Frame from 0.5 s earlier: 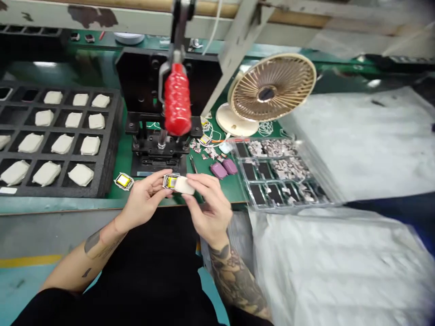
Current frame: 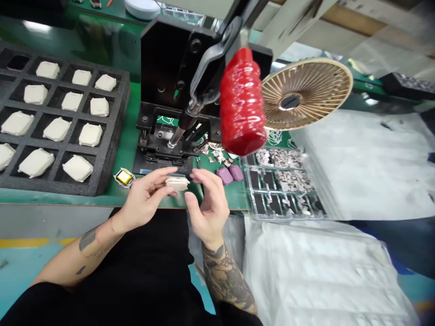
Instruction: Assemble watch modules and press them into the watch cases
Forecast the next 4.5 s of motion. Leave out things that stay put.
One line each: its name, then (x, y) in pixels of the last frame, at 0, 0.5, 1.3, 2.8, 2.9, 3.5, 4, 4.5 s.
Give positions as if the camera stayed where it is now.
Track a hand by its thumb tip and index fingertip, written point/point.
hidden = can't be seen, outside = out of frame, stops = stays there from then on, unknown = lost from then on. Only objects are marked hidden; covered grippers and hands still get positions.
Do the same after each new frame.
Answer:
watch case with yellow module: (177, 180) (178, 183) hidden (178, 187) (177, 187) (176, 187) (172, 190) (180, 190)
beige watch back cover: (179, 186) (180, 185) (181, 190) (189, 187) (189, 187) (184, 187) (175, 190) (179, 193)
left hand: (175, 186)/(179, 172) (177, 191)/(178, 183) (182, 200)/(183, 180) (179, 198)/(180, 176) (178, 198)/(180, 176) (180, 199)/(182, 174) (177, 198)/(182, 175) (175, 194)/(179, 188)
right hand: (186, 192)/(189, 174) (183, 192)/(180, 174) (185, 199)/(182, 185) (185, 194)/(191, 181) (185, 194)/(192, 179) (189, 196)/(184, 184) (183, 200)/(176, 188) (184, 194)/(183, 190)

